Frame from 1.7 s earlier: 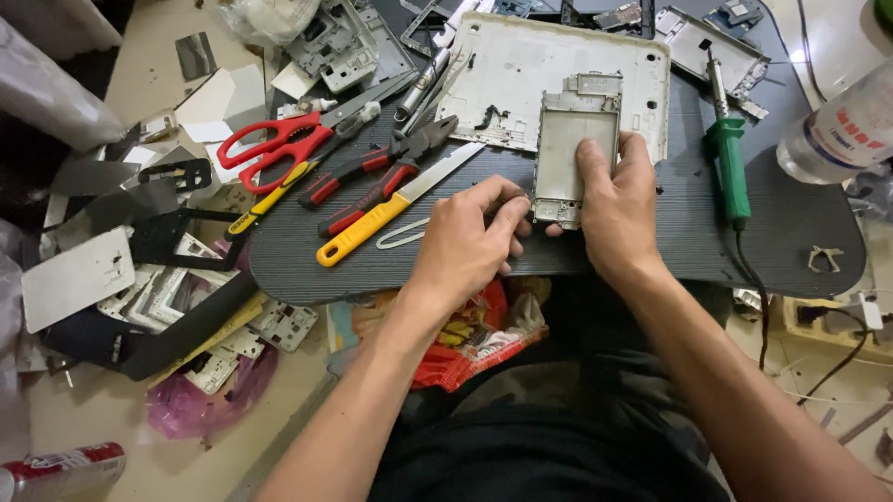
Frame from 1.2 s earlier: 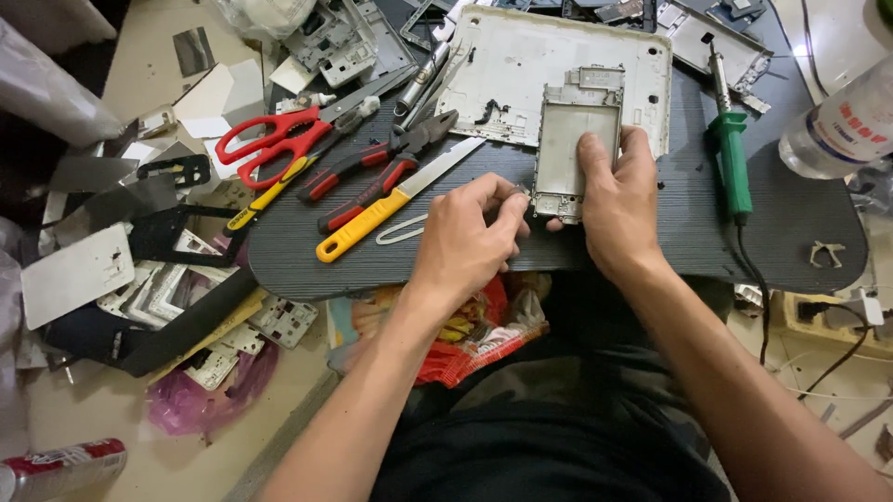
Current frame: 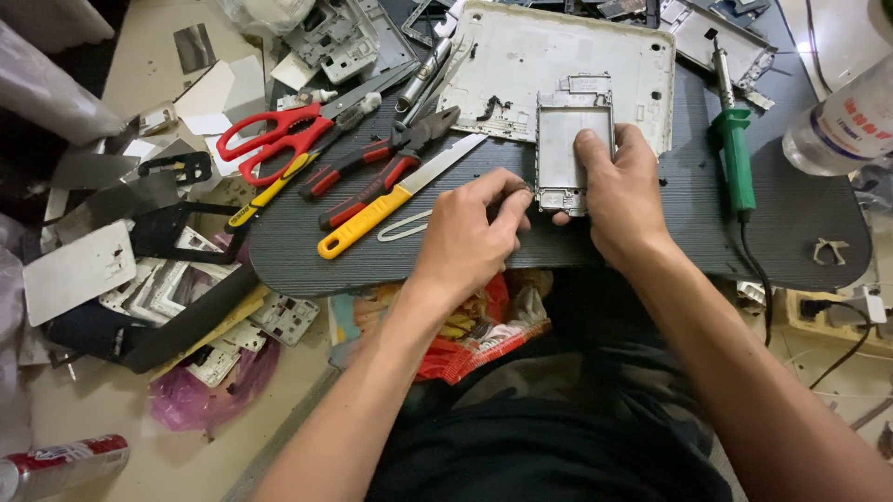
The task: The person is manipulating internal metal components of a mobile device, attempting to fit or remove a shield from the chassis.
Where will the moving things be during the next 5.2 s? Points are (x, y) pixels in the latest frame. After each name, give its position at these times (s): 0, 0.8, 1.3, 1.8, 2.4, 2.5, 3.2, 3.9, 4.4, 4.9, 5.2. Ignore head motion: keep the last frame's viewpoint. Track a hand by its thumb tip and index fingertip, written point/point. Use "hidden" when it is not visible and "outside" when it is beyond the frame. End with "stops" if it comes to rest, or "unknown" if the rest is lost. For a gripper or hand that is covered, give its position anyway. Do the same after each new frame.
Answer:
gray metal phone chassis: (573, 145) (570, 148) (570, 147) (561, 151) (553, 158) stops
small metal piece: (529, 188) hidden hidden (508, 168) stops
left hand: (523, 193)/(531, 202) (527, 200)/(527, 219) (526, 200)/(529, 214) (513, 173)/(526, 188) (513, 177)/(525, 187) (513, 178)/(523, 189) (512, 178)/(521, 188) (509, 175)/(518, 187) (508, 177)/(512, 191) (506, 170)/(516, 181) (506, 171)/(516, 181)
right hand: (582, 129)/(582, 133) (579, 132)/(576, 136) (581, 133)/(580, 135) (572, 142)/(571, 140) (565, 146)/(560, 147) (565, 147)/(560, 146) (563, 148)/(561, 147) (565, 150)/(564, 148) (565, 151)/(564, 148) (563, 149)/(561, 147) (561, 147)/(555, 151)

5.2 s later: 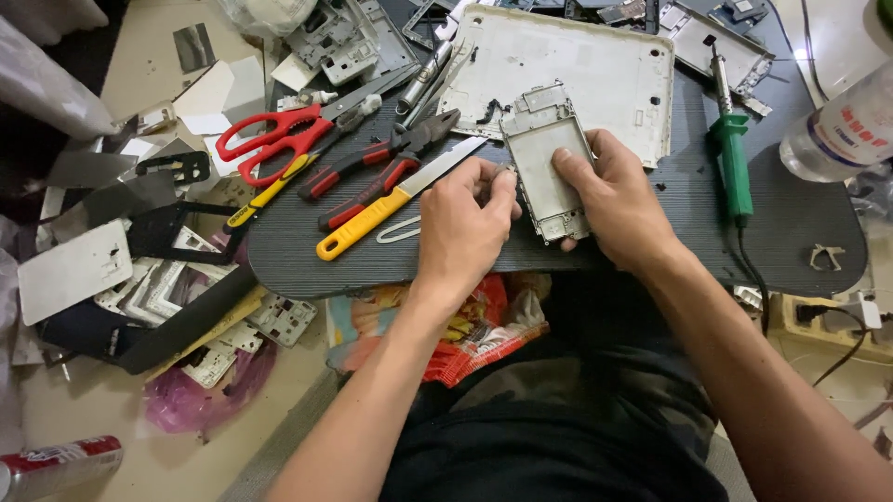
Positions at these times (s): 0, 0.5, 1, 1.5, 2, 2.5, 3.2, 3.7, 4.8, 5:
left hand: (505, 174)/(515, 185) (510, 185)/(517, 207) (512, 190)/(516, 201) (509, 185)/(515, 199) (515, 189)/(514, 203) (511, 186)/(517, 193) stops

